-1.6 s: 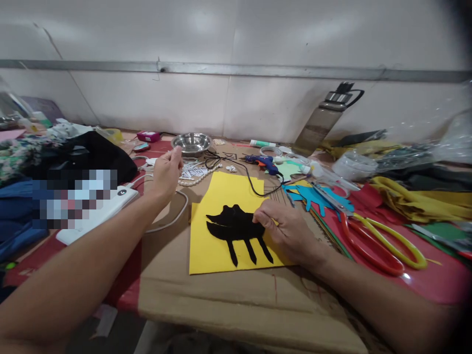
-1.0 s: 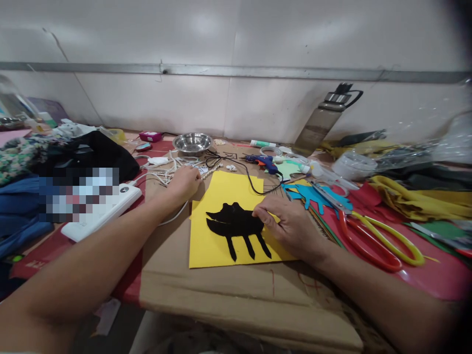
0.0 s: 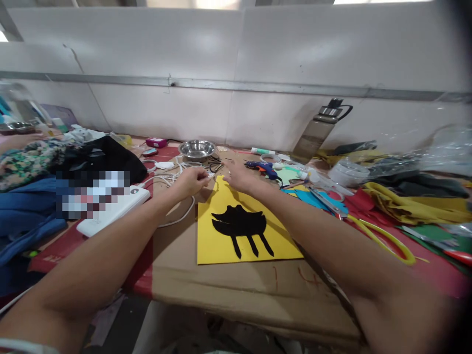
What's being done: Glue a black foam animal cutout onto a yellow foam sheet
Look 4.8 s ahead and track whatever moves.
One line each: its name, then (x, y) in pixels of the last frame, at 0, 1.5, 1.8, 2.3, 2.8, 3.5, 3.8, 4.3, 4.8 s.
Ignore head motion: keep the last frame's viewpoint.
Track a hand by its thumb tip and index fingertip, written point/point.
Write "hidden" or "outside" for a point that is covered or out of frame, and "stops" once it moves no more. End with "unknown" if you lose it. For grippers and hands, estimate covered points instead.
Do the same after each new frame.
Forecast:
string of white pearl beads: (210, 176) (199, 166) (189, 154) (176, 144) (187, 154) (201, 183) (208, 183) (209, 187) (212, 190)
left hand: (210, 180)/(207, 185) (202, 153)/(202, 155) (183, 132)/(190, 130) (148, 120)/(152, 106) (153, 131)/(151, 125) (177, 148)/(177, 148) (178, 154)/(179, 153) (189, 165)/(179, 169) (216, 158)/(217, 158)
right hand: (223, 178)/(220, 165) (211, 177)/(204, 165) (187, 178)/(184, 177) (210, 172)/(212, 173) (234, 174)/(236, 174) (249, 173)/(245, 172) (251, 176)/(255, 175) (247, 178)/(251, 176) (252, 171)/(256, 169)

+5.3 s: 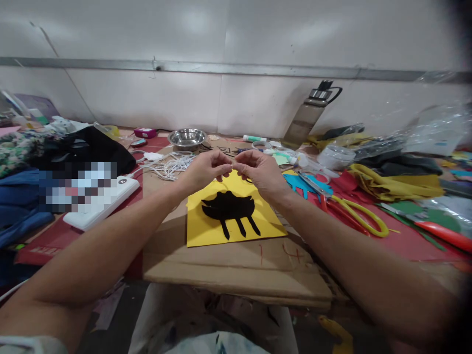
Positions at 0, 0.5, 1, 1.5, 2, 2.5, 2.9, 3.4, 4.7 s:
string of white pearl beads: (229, 169) (230, 170) (229, 173) (235, 175) (214, 118) (187, 92) (157, 83) (194, 174) (176, 165)
left hand: (231, 167)/(230, 167) (229, 170)/(227, 169) (230, 172)/(228, 170) (236, 176)/(233, 173) (223, 130)/(222, 133) (159, 38)/(163, 30) (102, 21)/(111, 26) (187, 151)/(172, 148) (232, 176)/(230, 176)
right hand: (231, 166)/(235, 162) (227, 167)/(231, 170) (235, 180)/(239, 186) (232, 174)/(236, 179) (206, 166)/(210, 146) (189, 155)/(196, 160) (213, 159)/(218, 166) (228, 171)/(229, 172) (229, 174)/(233, 178)

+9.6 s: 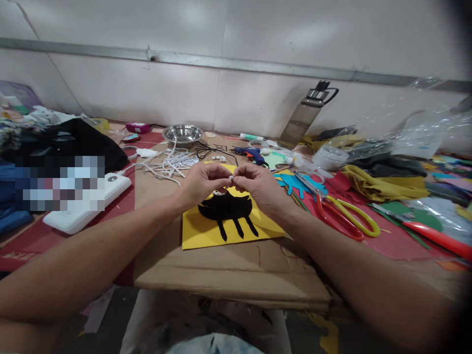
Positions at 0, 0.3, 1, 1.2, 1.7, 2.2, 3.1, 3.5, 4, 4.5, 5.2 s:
left hand: (237, 183)/(234, 181) (236, 180)/(233, 179) (228, 178)/(231, 176) (228, 179)/(231, 179) (232, 182)/(233, 181) (232, 181)/(231, 180) (237, 179)/(232, 181) (237, 184)/(233, 185) (238, 184)/(236, 185) (237, 180)/(233, 183) (239, 184)/(233, 185)

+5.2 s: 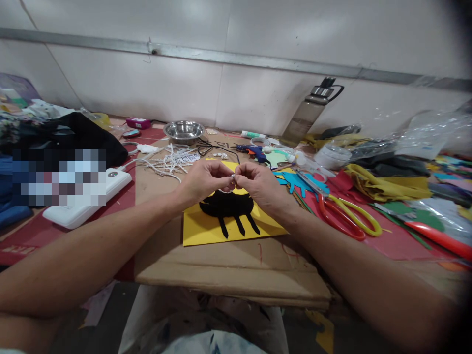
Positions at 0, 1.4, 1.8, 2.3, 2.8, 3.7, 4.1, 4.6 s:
left hand: (241, 181)/(235, 182) (237, 175)/(236, 172) (232, 172)/(234, 170) (235, 174)/(230, 164) (235, 173)/(237, 171) (234, 179)/(232, 169) stops

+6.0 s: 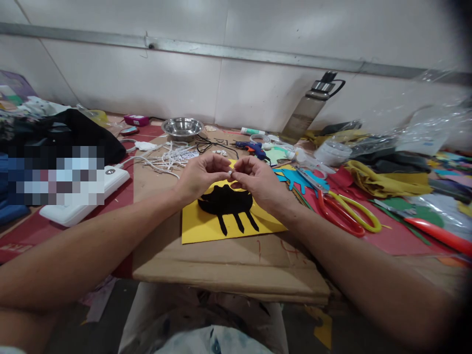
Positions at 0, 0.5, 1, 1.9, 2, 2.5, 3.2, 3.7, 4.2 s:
right hand: (227, 173)/(235, 169) (227, 175)/(231, 176) stops

